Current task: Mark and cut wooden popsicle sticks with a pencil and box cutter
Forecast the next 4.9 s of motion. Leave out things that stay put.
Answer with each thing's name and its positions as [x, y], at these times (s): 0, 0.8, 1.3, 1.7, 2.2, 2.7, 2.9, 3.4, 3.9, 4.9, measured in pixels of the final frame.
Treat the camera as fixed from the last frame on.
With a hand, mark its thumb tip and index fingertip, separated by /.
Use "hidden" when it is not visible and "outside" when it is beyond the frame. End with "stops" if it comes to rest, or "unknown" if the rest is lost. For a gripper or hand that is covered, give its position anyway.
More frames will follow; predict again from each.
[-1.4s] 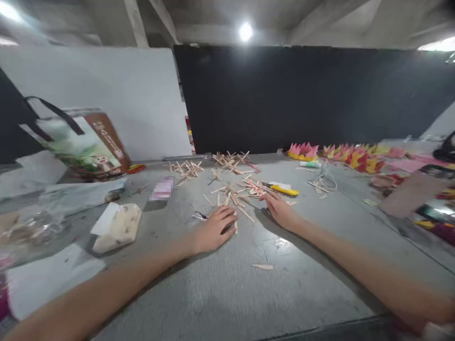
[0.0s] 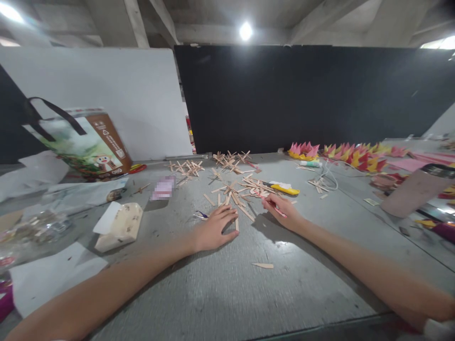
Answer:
pink pencil: [275, 208] [278, 214] [264, 201] [258, 207] [262, 208] [266, 215] [267, 215] [266, 216] [265, 219] [267, 215]
left hand: [238, 233]/[240, 216] [239, 233]/[240, 216] [241, 231]/[244, 216] [242, 232]/[243, 213] [242, 233]/[243, 216] [242, 232]/[244, 215] [242, 231]/[243, 216] [243, 232]/[244, 216] [244, 236]/[244, 215] [178, 186]/[163, 180]
right hand: [263, 203]/[265, 207] [261, 204]/[254, 203] [247, 209]/[248, 217] [247, 212]/[250, 212] [247, 215]/[251, 219] [249, 213]/[251, 220] [249, 212]/[249, 217] [248, 212]/[247, 218] [244, 221]/[249, 224] [246, 213]/[251, 218]

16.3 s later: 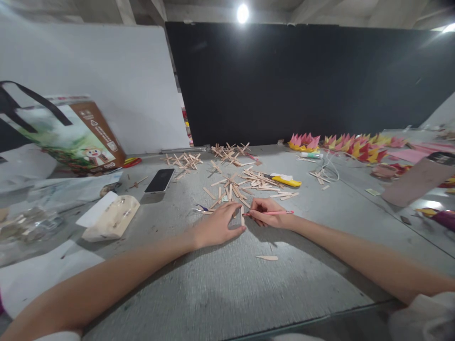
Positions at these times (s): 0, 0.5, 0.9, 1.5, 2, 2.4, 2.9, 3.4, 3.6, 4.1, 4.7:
right hand: [246, 212]/[255, 216] [247, 213]/[255, 215] [246, 214]/[255, 216] [246, 215]/[255, 217] [246, 215]/[256, 217] [247, 214]/[256, 217] [247, 216]/[256, 218] [247, 216]/[256, 218] [247, 216]/[256, 218] [246, 216]/[256, 218] [254, 200]/[256, 203]

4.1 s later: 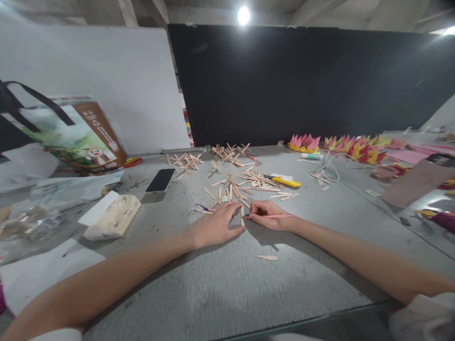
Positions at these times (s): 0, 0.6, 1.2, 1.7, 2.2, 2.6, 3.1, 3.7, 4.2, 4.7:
pink pencil: [269, 216] [275, 208] [269, 202] [264, 191] [265, 194] [262, 206] stops
right hand: [246, 216]/[256, 219] [254, 201]/[256, 203] [269, 190]/[261, 186] [265, 191]/[267, 189] [258, 203]/[259, 202] [248, 219]/[254, 218] [247, 219]/[254, 219] [248, 218]/[256, 219] [248, 214]/[255, 214] [247, 214]/[251, 215]

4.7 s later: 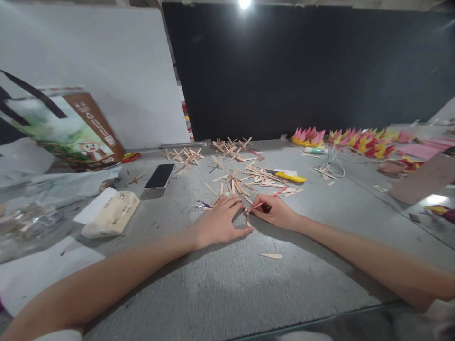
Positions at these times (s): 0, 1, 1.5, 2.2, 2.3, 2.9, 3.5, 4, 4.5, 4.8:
left hand: [253, 231]/[249, 210] [253, 231]/[249, 211] [252, 231]/[248, 211] [252, 231]/[248, 210] [252, 231]/[248, 210] [252, 231]/[248, 211] [252, 231]/[250, 208] [251, 233]/[252, 206] [246, 229]/[255, 204] [244, 227]/[254, 201]
right hand: [250, 211]/[254, 212] [251, 213]/[256, 214] [251, 213]/[256, 215] [253, 209]/[259, 210] [253, 209]/[258, 210] [252, 211]/[258, 213] [254, 207]/[258, 211] [257, 200]/[264, 218] [254, 209]/[265, 218] [244, 216]/[258, 215]

